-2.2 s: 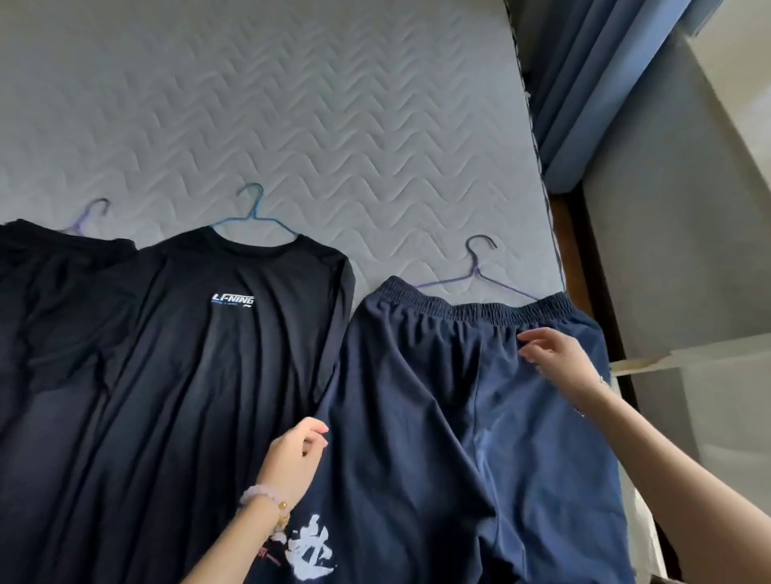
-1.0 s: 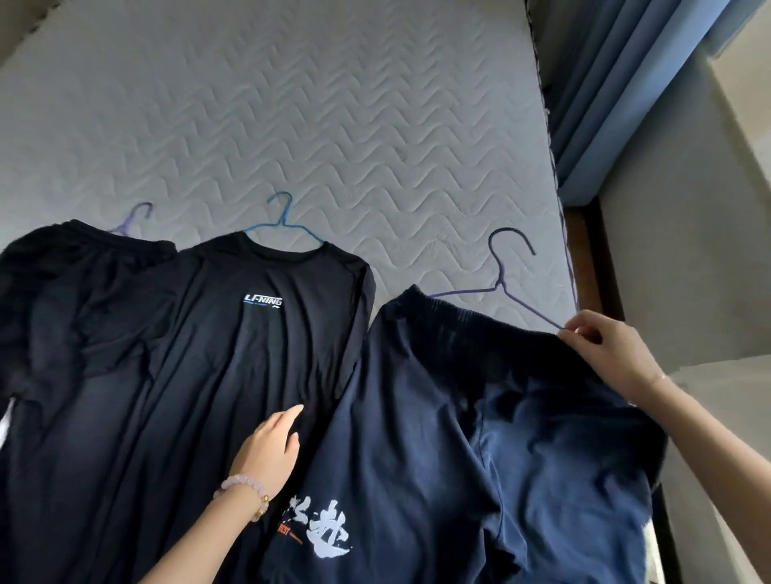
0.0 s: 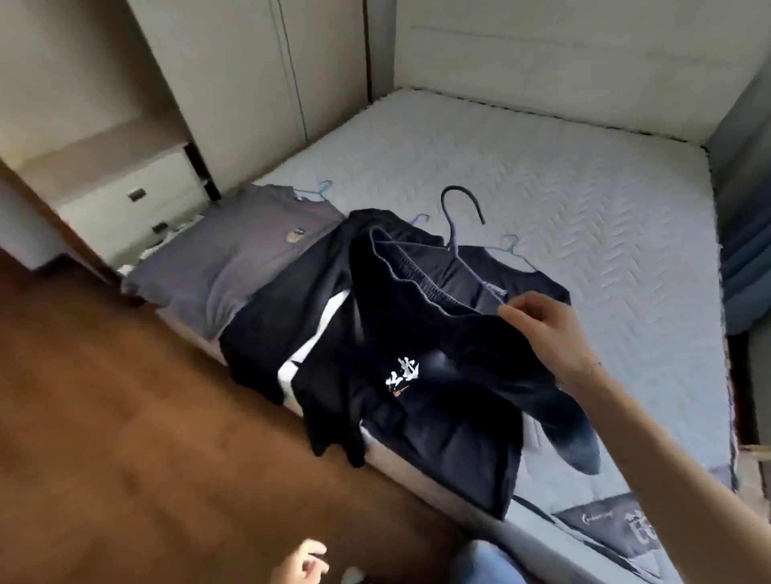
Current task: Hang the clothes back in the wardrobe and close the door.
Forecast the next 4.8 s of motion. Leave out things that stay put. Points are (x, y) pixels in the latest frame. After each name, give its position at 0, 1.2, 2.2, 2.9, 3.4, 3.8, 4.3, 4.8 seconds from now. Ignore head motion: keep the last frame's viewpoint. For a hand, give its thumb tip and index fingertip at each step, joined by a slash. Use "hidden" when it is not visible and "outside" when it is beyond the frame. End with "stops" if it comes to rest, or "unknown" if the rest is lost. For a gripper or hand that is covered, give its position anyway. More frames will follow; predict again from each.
navy shorts on purple hanger: hidden hidden hidden (220, 217) (260, 244) (263, 248) (266, 251) (284, 268)

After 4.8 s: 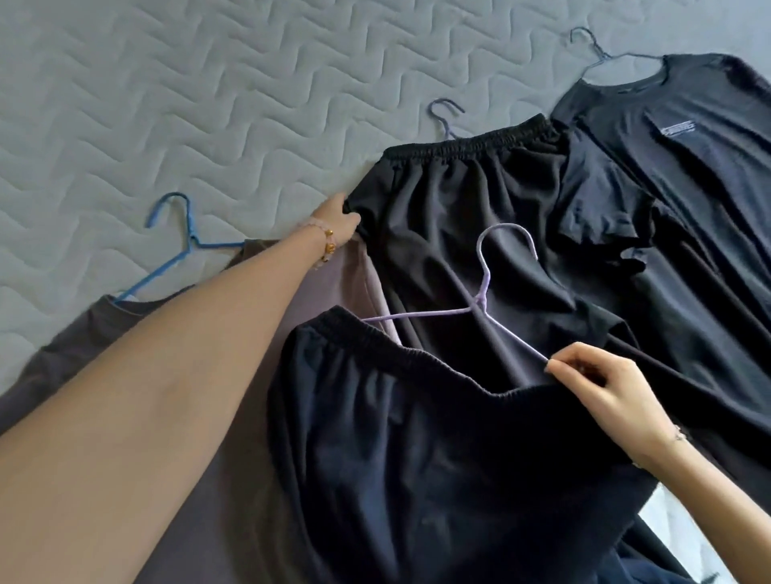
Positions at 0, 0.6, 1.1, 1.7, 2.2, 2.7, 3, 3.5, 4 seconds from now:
navy shorts on purple hanger: (458, 482) (467, 509) hidden hidden hidden hidden hidden hidden hidden
left hand: (356, 218)/(351, 206) (376, 140)/(377, 166) unknown
right hand: (545, 365)/(545, 377) (554, 385)/(562, 402) unknown

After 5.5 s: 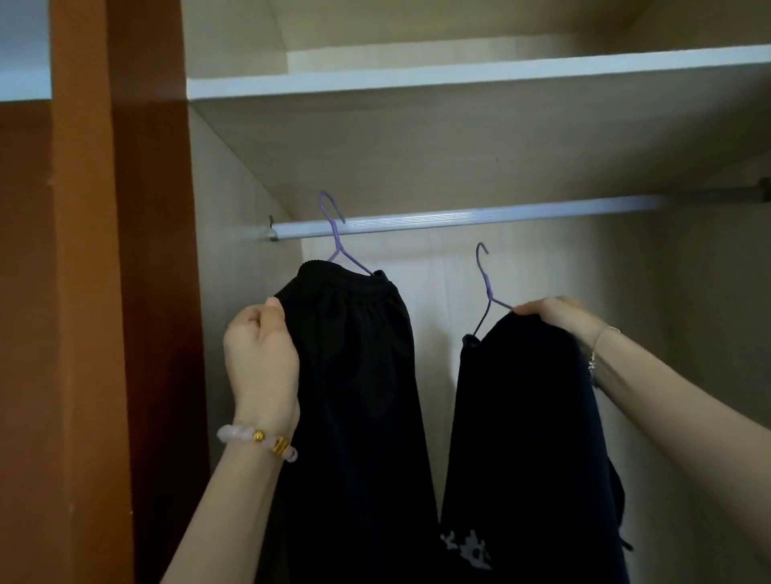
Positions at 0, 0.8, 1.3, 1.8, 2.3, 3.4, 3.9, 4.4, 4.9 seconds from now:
navy shorts on purple hanger: (530, 458) (465, 417) (447, 404) (459, 439) (468, 447) outside hidden hidden hidden
black trousers on purple hanger: (355, 440) (340, 444) (345, 449) (343, 475) (353, 492) outside outside outside hidden
left hand: (267, 294)/(276, 337) (294, 307)/(301, 324) (297, 316)/(302, 324) (304, 336)/(296, 319) outside unknown
right hand: (513, 312)/(517, 320) (448, 272)/(448, 276) (432, 279)/(430, 285) (436, 300)/(438, 284) outside unknown

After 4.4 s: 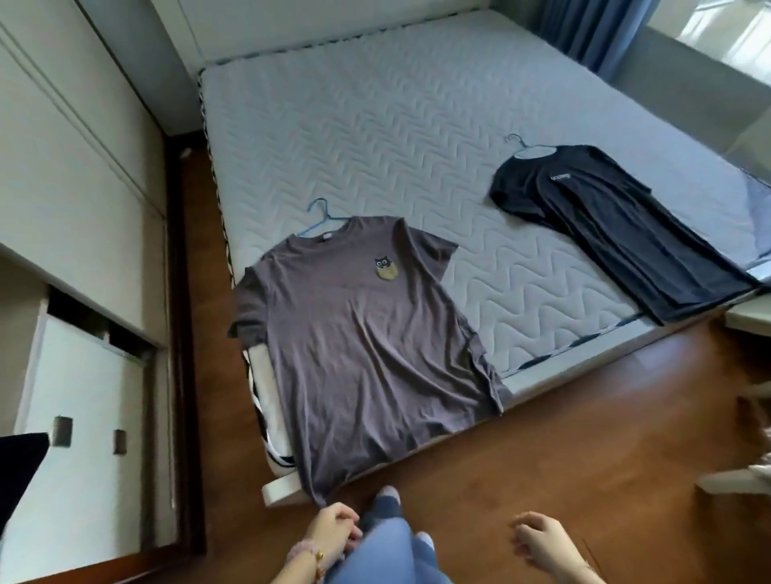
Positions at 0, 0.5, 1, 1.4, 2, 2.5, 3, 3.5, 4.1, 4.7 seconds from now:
gray cat-print T-shirt on blue hanger: (361, 343) (361, 343) (361, 343) (357, 325) (354, 321) (385, 289) (513, 253) (578, 227) (540, 233) (484, 278)
left hand: (344, 526)/(355, 532) (351, 443)/(356, 437) (313, 281)/(317, 281) (287, 251)/(277, 244) (294, 251)/(290, 256) (347, 211)/(338, 212) (489, 178)/(493, 181) (559, 147)/(565, 151) (521, 160)/(527, 166) (528, 221)/(522, 225)
right hand: (523, 543)/(511, 543) (483, 354)/(474, 351) (420, 252)/(416, 252) (443, 227)/(439, 219) (445, 235)/(444, 225) (510, 222)/(507, 218) (624, 238)/(612, 238) (709, 224)/(697, 223) (672, 170)/(662, 172) (576, 156)/(569, 154)

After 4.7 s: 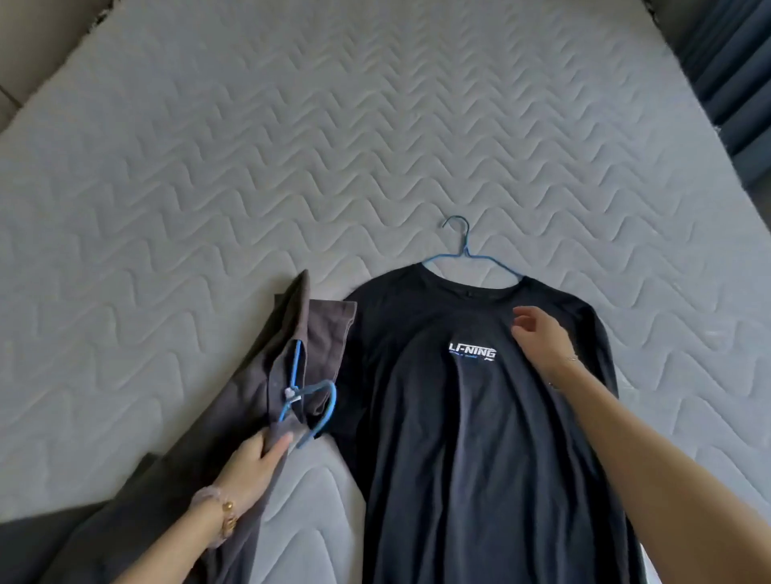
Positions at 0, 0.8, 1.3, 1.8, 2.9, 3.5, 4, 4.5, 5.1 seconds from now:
gray cat-print T-shirt on blue hanger: (199, 482) (212, 467) (155, 526) hidden hidden hidden hidden hidden hidden
black Li-Ning T-shirt on blue hanger: (488, 458) (492, 439) (489, 468) hidden hidden hidden hidden hidden hidden
left hand: (290, 439)/(294, 432) (324, 453)/(323, 443) (278, 451)/(268, 448) unknown
right hand: (514, 329)/(513, 312) (529, 303)/(530, 309) (540, 342)/(545, 336) unknown

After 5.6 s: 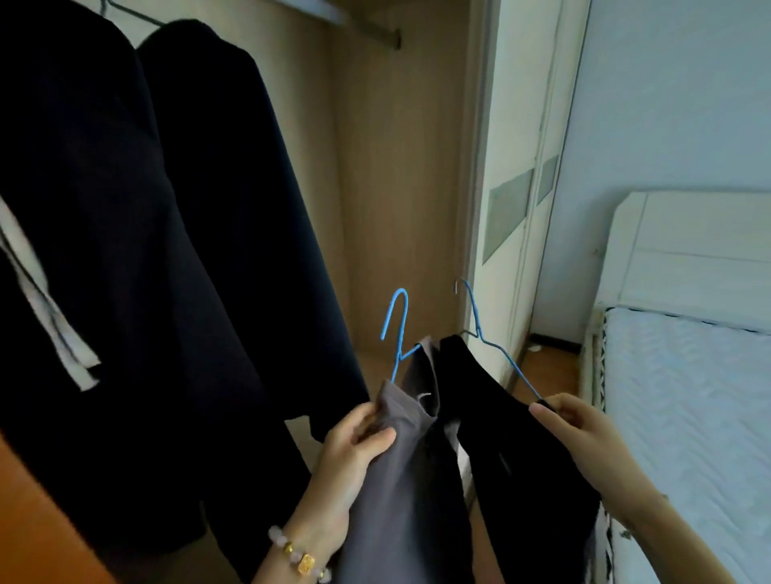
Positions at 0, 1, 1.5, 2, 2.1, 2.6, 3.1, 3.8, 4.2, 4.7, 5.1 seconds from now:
navy shorts on purple hanger: (247, 229) (247, 229) (247, 229) (247, 229) (247, 229) (247, 229) (247, 229) (247, 229) (247, 229) (247, 229) (243, 207)
gray cat-print T-shirt on blue hanger: (410, 506) (354, 225) (347, 183) (339, 134) (334, 147) (354, 164) (355, 175) (340, 166) (353, 183) (383, 180) (381, 176)
black Li-Ning T-shirt on blue hanger: (530, 494) (402, 213) (369, 160) (370, 170) (372, 171) (383, 179) (378, 186) (363, 185) (385, 177) (405, 165) (405, 165)
left hand: (395, 441)/(408, 421) (325, 161)/(315, 150) unknown
right hand: (531, 412)/(532, 427) (391, 137)/(392, 146) (353, 61)/(351, 72) (353, 85)/(351, 95) (354, 87)/(351, 96) (363, 99)/(351, 97) (369, 98)/(357, 98) (349, 79)/(342, 83) (354, 66)/(341, 54) (314, 40)/(300, 24) (285, 26)/outside

